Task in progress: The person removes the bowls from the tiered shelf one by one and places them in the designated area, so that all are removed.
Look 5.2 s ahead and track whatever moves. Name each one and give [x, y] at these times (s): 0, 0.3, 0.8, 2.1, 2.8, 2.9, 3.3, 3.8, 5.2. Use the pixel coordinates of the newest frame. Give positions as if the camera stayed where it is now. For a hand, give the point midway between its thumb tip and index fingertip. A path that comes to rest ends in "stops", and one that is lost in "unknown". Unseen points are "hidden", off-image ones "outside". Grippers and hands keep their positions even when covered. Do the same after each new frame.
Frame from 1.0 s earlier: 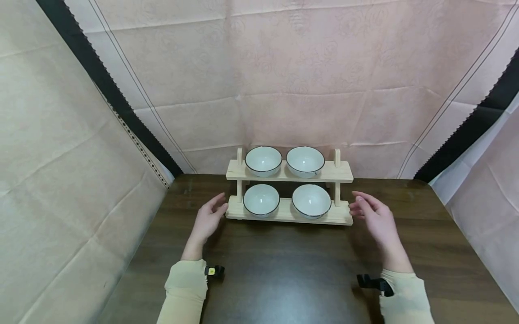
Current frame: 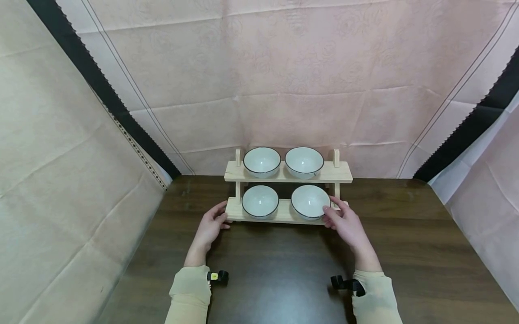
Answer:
white bowl with dark rim: [311, 202] [310, 201] [310, 201] [313, 202] [305, 225] [301, 230] [281, 238] [263, 244] [238, 242]
right hand: [325, 201] [324, 201] [323, 201] [328, 204] [317, 219] [313, 222] [293, 232] [274, 238] [252, 237]

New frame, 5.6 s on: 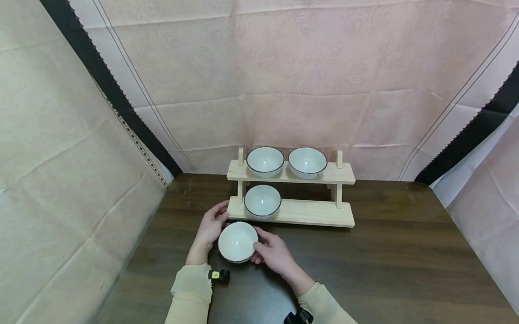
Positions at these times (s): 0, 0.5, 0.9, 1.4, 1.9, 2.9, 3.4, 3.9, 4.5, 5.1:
right hand: [252, 236] [252, 234] [252, 233] [253, 232] [275, 227] [281, 205] [278, 200] [276, 197] stops

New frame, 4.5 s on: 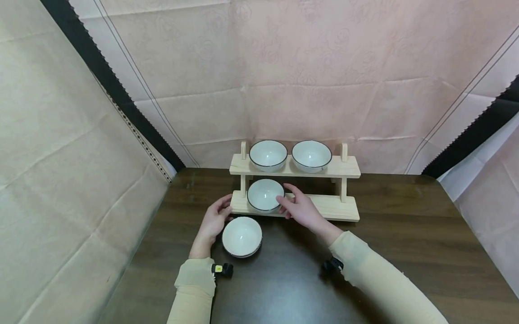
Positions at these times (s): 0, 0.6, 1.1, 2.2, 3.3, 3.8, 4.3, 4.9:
white bowl with dark rim: [265, 195] [265, 196] [266, 195] [272, 197] [287, 216] [288, 228] [289, 231] [287, 243]
right hand: [279, 190] [277, 192] [277, 192] [284, 197] [300, 211] [299, 217] [298, 219] [296, 227]

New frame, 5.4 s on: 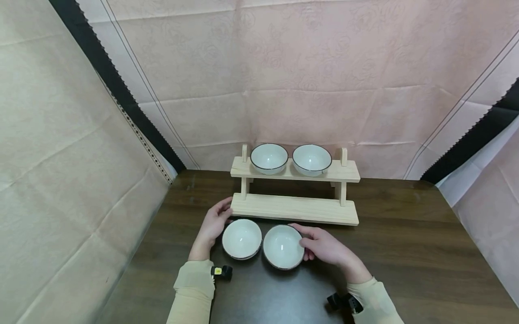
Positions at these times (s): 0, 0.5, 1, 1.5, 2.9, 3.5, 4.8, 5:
left hand: [230, 202] [230, 203] [231, 202] [230, 203] [230, 203] [231, 203] [230, 165] [231, 165]
right hand: [292, 233] [293, 233] [293, 233] [293, 233] [292, 233] [297, 231] [334, 170] [333, 167]

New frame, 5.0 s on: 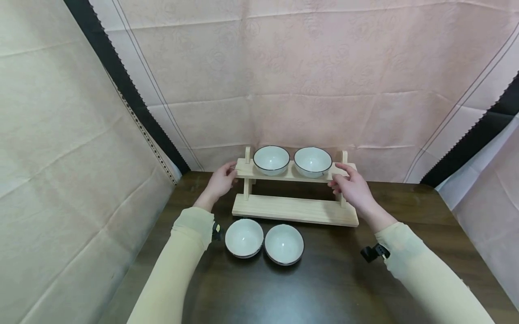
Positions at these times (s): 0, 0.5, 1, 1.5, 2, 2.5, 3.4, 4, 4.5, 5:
white bowl with dark rim: [313, 162] [313, 162] [313, 162] [313, 162] [313, 161] [313, 162] [315, 162] [318, 163] [319, 164] [321, 175]
right hand: [333, 168] [333, 162] [334, 161] [330, 159] [327, 159] [327, 159] [328, 161] [331, 163] [332, 165] [333, 176]

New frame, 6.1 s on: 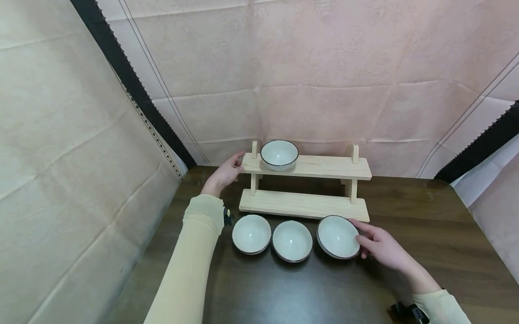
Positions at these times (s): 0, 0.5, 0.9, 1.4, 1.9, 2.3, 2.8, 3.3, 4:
right hand: [348, 228] [346, 233] [344, 233] [344, 234] [344, 234] [344, 235] [347, 235] [355, 226] [327, 195]

